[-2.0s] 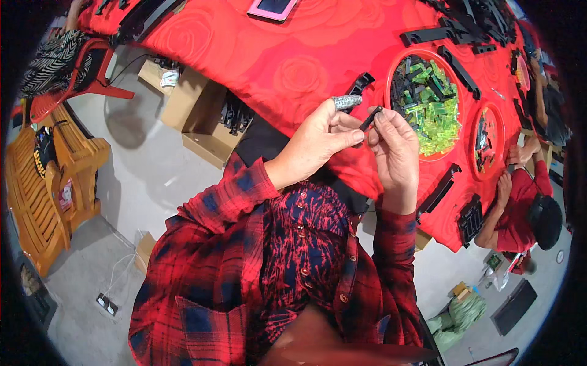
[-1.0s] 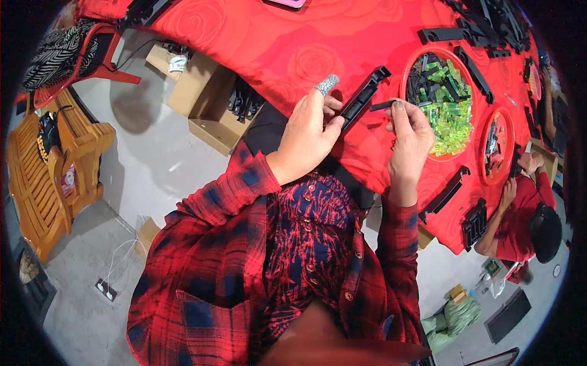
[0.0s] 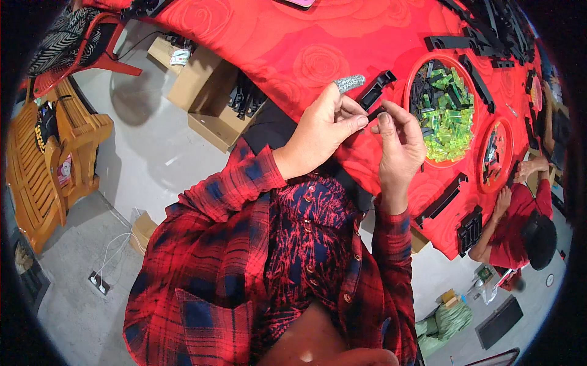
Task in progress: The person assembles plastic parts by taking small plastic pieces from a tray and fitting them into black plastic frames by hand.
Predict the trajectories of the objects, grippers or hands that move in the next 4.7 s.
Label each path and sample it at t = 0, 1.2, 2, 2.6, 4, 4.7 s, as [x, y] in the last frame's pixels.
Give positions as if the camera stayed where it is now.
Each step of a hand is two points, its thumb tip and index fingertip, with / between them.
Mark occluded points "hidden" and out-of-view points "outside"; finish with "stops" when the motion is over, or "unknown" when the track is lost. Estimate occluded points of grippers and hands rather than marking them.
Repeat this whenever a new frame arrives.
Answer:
small black plastic strip: [374, 114] [378, 110] [362, 105] [355, 111] [357, 113] hidden
left hand: [362, 120]/[359, 84] [336, 119]/[334, 92] [337, 121]/[338, 85] [339, 122]/[339, 88] [339, 124]/[338, 94] [352, 114]/[347, 87]
right hand: [382, 116]/[384, 106] [388, 116]/[390, 110] [376, 96]/[377, 95] [363, 100]/[367, 100] [369, 100]/[373, 101] [378, 101]/[380, 95]

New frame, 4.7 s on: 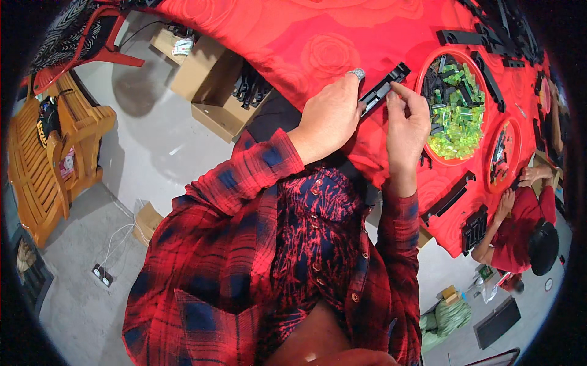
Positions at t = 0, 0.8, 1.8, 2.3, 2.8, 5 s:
left hand: [361, 106]/[357, 78] [351, 114]/[352, 79] [349, 111]/[353, 80] [354, 113]/[352, 81] [368, 106]/[359, 78] [365, 109]/[356, 81]
right hand: [388, 95]/[391, 88] [378, 95]/[381, 95] [382, 95]/[383, 98] [380, 94]/[385, 97] [383, 99]/[385, 99] [367, 107]/[378, 102]

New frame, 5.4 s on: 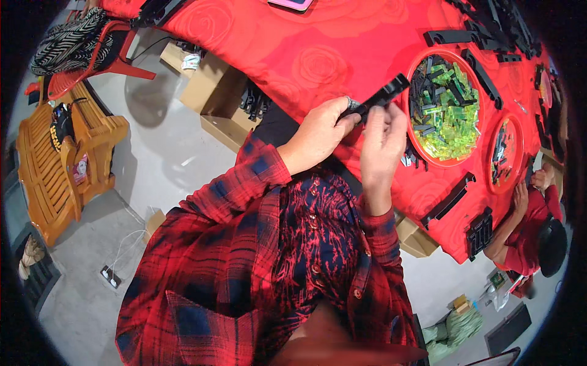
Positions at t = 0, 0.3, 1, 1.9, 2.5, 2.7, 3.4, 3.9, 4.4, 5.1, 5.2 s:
long black plastic frame: [367, 107] [372, 116] [371, 143] [378, 146] [362, 145] [373, 91] [374, 78] [369, 80] [381, 116] [376, 143] [375, 142]
left hand: [358, 121]/[356, 117] [360, 124]/[356, 124] [361, 151]/[358, 137] [367, 159]/[381, 134] [339, 107]/[372, 117] [289, 57]/[346, 74] [371, 83]/[369, 78] [366, 87]/[364, 78] [372, 122]/[368, 112] [364, 150]/[368, 135] [364, 148]/[376, 131]
right hand: [375, 110]/[382, 104] [408, 109]/[405, 100] [414, 142]/[411, 117] [440, 114]/[418, 101] [439, 104]/[421, 103] [442, 115]/[426, 111] [340, 131]/[360, 117] [349, 134]/[361, 115] [448, 96]/[416, 77] [428, 119]/[412, 106] [439, 113]/[417, 100]

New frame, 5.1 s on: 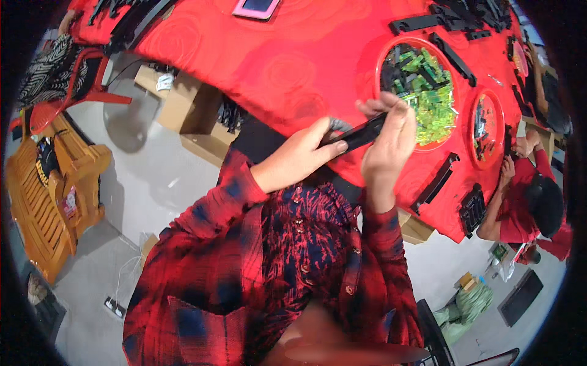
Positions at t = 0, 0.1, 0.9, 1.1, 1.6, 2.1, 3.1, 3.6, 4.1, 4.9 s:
long black plastic frame: [353, 139] [352, 138] [341, 141] [338, 130] [320, 100] [327, 100] [323, 104] stops
small translucent green plastic piece: hidden hidden hidden hidden hidden hidden [441, 101] [440, 108] [345, 101] [338, 103]
left hand: [342, 147]/[344, 133] [342, 146]/[352, 127] [331, 133]/[349, 118] [332, 140]/[340, 124] [315, 106]/[309, 95] [320, 105]/[314, 94] [318, 107]/[313, 95] [313, 114]/[310, 101] [319, 112]/[311, 102] [321, 112]/[310, 102]
right hand: [401, 108]/[383, 98] [411, 100]/[388, 91] [403, 88]/[380, 81] [385, 88]/[364, 82] [429, 105]/[433, 100] [444, 94]/[451, 93] [446, 104]/[442, 98] [454, 107]/[448, 95] [347, 102]/[347, 95] [342, 107]/[341, 97]

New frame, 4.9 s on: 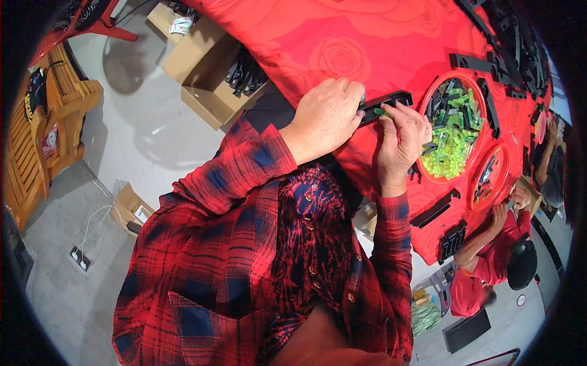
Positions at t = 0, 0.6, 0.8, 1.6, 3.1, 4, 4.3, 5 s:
small translucent green plastic piece: [379, 112] [377, 112] [376, 112] [381, 112] [378, 115] [417, 148] [421, 144] [379, 117]
left hand: [359, 114]/[352, 100] [359, 114]/[351, 100] [359, 113]/[352, 99] [362, 111]/[353, 97] [367, 111]/[359, 97] [354, 124]/[367, 124] [353, 124]/[366, 116] [344, 118]/[344, 103]
right hand: [381, 116]/[385, 107] [378, 116]/[381, 109] [377, 114]/[379, 109] [382, 112]/[386, 107] [383, 112]/[385, 102] [423, 154]/[425, 147] [427, 149]/[429, 143] [378, 117]/[387, 116]

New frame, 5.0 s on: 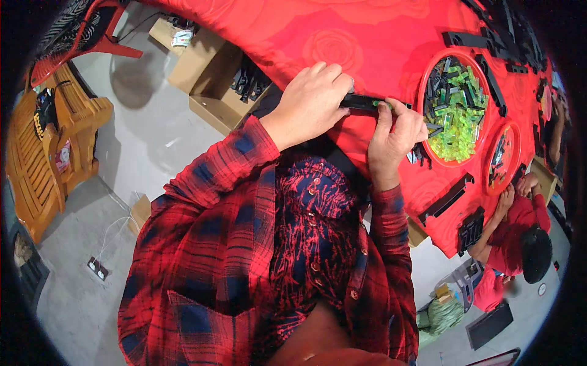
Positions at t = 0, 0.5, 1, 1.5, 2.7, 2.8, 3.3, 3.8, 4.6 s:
long black plastic frame: [360, 102] [360, 100] [358, 102] [360, 102] [384, 140] [381, 139] [369, 119] [364, 113] [352, 116]
left hand: [345, 108]/[342, 92] [347, 109]/[340, 90] [346, 109]/[341, 92] [346, 108]/[341, 91] [376, 124]/[384, 140] [371, 117]/[383, 143] [359, 109]/[374, 118] [358, 118]/[369, 114] [345, 119]/[354, 111]
right hand: [379, 104]/[387, 101] [380, 99]/[387, 96] [375, 101]/[383, 99] [383, 103]/[389, 98] [439, 117]/[442, 104] [434, 116]/[435, 103] [385, 129]/[405, 108] [357, 134]/[380, 105] [351, 136]/[368, 110]

